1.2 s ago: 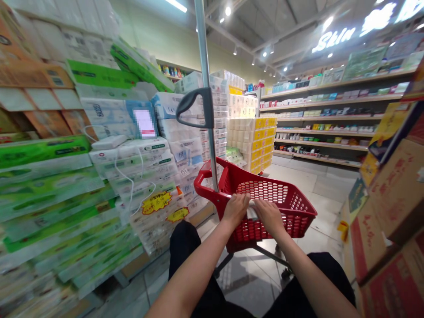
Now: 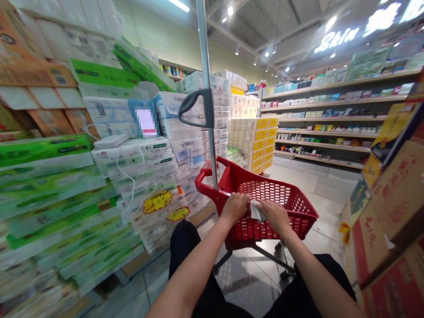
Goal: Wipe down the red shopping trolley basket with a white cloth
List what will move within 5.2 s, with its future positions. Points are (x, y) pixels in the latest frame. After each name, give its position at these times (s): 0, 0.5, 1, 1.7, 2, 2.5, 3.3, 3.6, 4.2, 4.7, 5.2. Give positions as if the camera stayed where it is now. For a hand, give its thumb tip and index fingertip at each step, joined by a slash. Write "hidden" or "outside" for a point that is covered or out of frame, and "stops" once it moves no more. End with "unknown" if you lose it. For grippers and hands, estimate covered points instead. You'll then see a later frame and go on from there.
red shopping trolley: (258, 204) (256, 203) (255, 201) (250, 202) (249, 199) (249, 198) (247, 198) (247, 199) stops
white cloth: (257, 210) (274, 215) (265, 219) (254, 232) (252, 233) (260, 236) (253, 232) (275, 223) (245, 233) (270, 226) (248, 236)
left hand: (248, 206)/(250, 199) (246, 202)/(243, 194) (260, 217)/(263, 207) (242, 203)/(240, 201) (251, 213)/(254, 212) (249, 211)/(248, 213) (245, 209)/(247, 211) (246, 211)/(247, 212) (243, 213)/(241, 214) (241, 214)/(240, 215) (237, 214)/(238, 216)
right hand: (259, 206)/(261, 207) (276, 212)/(279, 211) (266, 214)/(271, 216) (259, 229)/(263, 233) (256, 223)/(256, 224) (266, 233)/(260, 225) (258, 230)/(255, 225) (279, 225)/(276, 217) (251, 232)/(249, 227) (272, 226)/(270, 221) (254, 234)/(251, 227)

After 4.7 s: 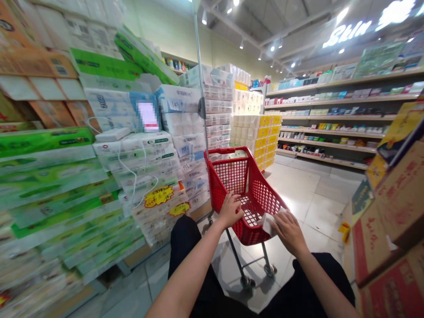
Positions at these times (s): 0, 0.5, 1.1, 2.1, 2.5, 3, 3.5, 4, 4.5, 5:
white cloth: (270, 223) (249, 233) (243, 230) (275, 236) (254, 227) (267, 221) (246, 224) (274, 219) (262, 218) (257, 223)
left hand: (241, 210)/(241, 212) (237, 211)/(238, 212) (236, 207)/(237, 208) (267, 234)/(259, 223) (248, 228)/(242, 220) (244, 227)/(245, 220) (247, 230)/(245, 222) (240, 227)/(242, 222) stops
right hand: (273, 223)/(270, 219) (255, 231)/(252, 224) (247, 227)/(247, 223) (276, 230)/(278, 224) (256, 223)/(260, 222) (272, 223)/(268, 213) (250, 221)/(248, 215) (277, 221)/(272, 213) (258, 228)/(257, 212) (263, 225)/(258, 215)

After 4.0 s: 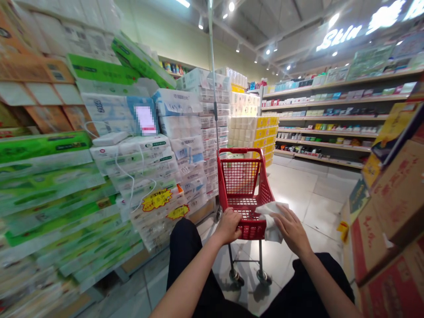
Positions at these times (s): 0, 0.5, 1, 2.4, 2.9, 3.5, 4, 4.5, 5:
white cloth: (272, 220) (261, 219) (256, 225) hidden (243, 226) (236, 224) (246, 229) (224, 223) (244, 230)
left hand: (239, 229)/(241, 224) (240, 229)/(242, 224) (241, 230)/(242, 225) (259, 227)/(256, 212) (240, 227)/(240, 222) (238, 225)/(235, 220) (247, 231)/(246, 225) (223, 224)/(223, 218) (247, 233)/(243, 228)
right hand: (276, 222)/(271, 214) (257, 229)/(256, 214) (262, 226)/(257, 217) (253, 229)/(248, 213) (262, 230)/(261, 222) (256, 227)/(256, 222) (253, 230)/(248, 225) (252, 232)/(252, 226) (251, 234)/(248, 229)

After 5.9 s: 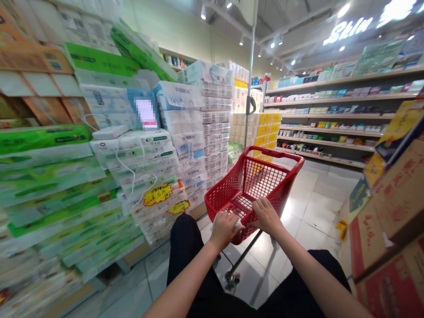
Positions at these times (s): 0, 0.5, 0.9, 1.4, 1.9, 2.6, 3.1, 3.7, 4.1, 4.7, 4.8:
white cloth: (238, 224) (223, 221) (230, 217) (227, 221) (232, 215) (226, 218) (242, 215) (228, 211) (250, 206) (219, 214) (223, 213)
left hand: (243, 227)/(236, 223) (250, 212)/(242, 213) (231, 227)/(235, 215) (228, 226)/(230, 219) (243, 212)/(239, 211) (224, 225)/(228, 216) (242, 215)/(238, 212) (228, 208)/(224, 209) (249, 205)/(246, 203) (217, 213)/(216, 210) (221, 212)/(220, 210)
right hand: (248, 223)/(252, 209) (250, 217)/(251, 209) (243, 221)/(249, 208) (242, 222)/(248, 208) (246, 213)/(246, 208) (240, 221)/(245, 208) (244, 218)/(245, 211) (250, 210)/(252, 201) (253, 208)/(251, 201) (248, 210)/(249, 201) (249, 210)/(250, 201)

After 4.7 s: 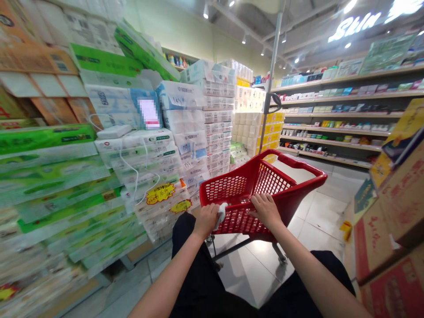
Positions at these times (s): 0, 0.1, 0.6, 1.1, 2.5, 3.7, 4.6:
white cloth: (221, 213) (224, 212) (248, 207) (223, 208) (237, 201) (226, 200) (235, 203)
left hand: (219, 212)/(218, 209) (223, 211)/(222, 209) (243, 206)/(245, 203) (219, 210)/(221, 204) (235, 201)/(235, 198) (223, 201)/(224, 198) (231, 203)/(233, 198)
right hand: (250, 210)/(251, 201) (251, 210)/(253, 201) (253, 208)/(253, 200) (248, 209)/(251, 200) (262, 205)/(262, 198) (259, 206)/(258, 197) (259, 206)/(258, 197)

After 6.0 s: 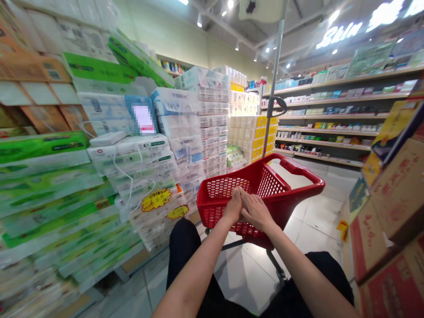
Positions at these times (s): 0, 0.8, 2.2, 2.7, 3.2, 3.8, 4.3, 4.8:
white cloth: (252, 203) (270, 200) (250, 210) (263, 207) (242, 212) (250, 208) (276, 205) (265, 199)
right hand: (244, 208)/(240, 190) (277, 202)/(270, 192) (255, 207)/(250, 201) (266, 203)/(266, 199) (248, 209)/(244, 202) (254, 212)/(250, 199) (284, 204)/(275, 193) (266, 198)/(265, 189)

